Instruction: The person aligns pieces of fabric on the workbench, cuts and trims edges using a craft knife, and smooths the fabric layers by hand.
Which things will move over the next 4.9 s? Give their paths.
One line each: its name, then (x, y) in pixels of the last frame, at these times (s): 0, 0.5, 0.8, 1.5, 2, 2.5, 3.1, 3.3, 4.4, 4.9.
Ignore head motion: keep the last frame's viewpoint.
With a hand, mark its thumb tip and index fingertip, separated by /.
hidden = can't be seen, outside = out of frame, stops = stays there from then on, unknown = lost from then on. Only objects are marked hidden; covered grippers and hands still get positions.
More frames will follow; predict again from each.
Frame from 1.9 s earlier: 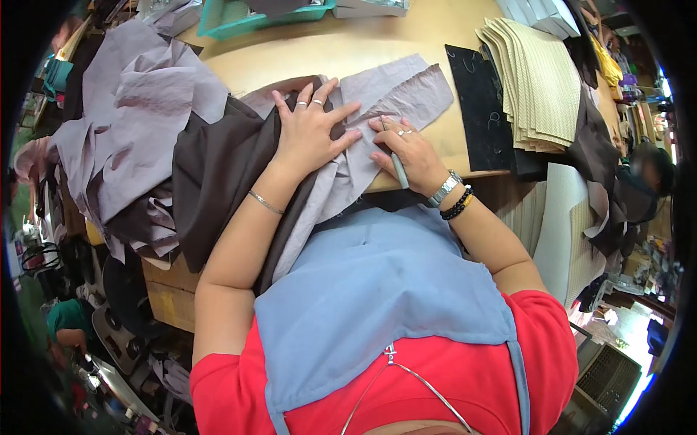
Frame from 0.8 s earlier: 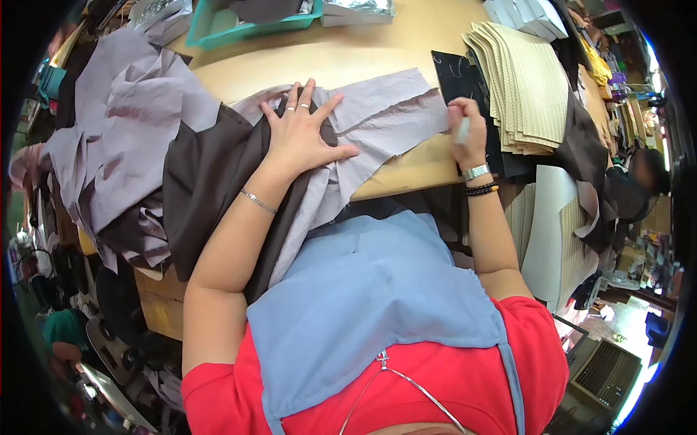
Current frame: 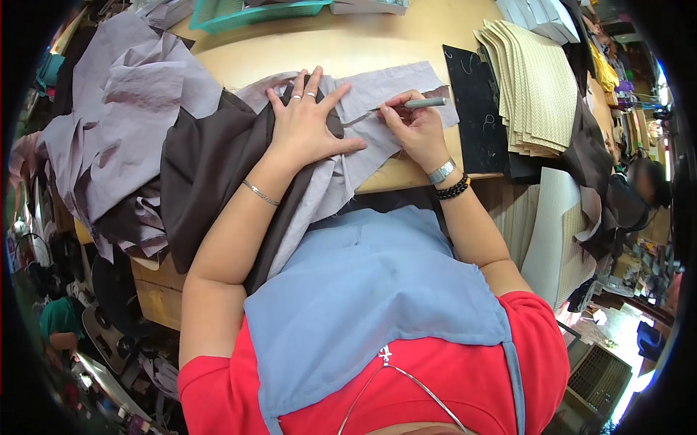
grey-green craft knife: (418, 103) (415, 104) (414, 104) (408, 105) (407, 108) (409, 104) (406, 110) (407, 108) (408, 116) (406, 116)

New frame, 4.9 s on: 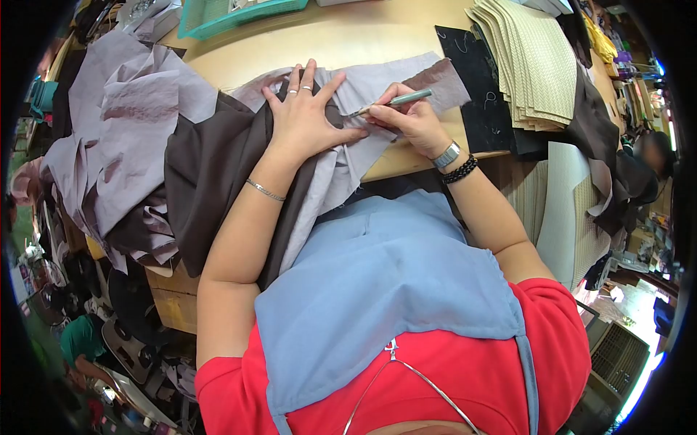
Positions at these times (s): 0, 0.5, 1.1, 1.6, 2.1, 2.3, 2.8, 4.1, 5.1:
grey-green craft knife: (404, 99) (427, 97) (415, 98) (414, 97) (417, 96) (414, 96) (412, 97) (417, 97) (398, 94)
right hand: (378, 108)/(382, 105) (391, 102)/(397, 98) (379, 104)/(387, 101) (380, 104)/(386, 101) (382, 102)/(390, 98) (381, 103)/(389, 98) (378, 103)/(385, 100) (382, 100)/(390, 97) (366, 107)/(374, 103)

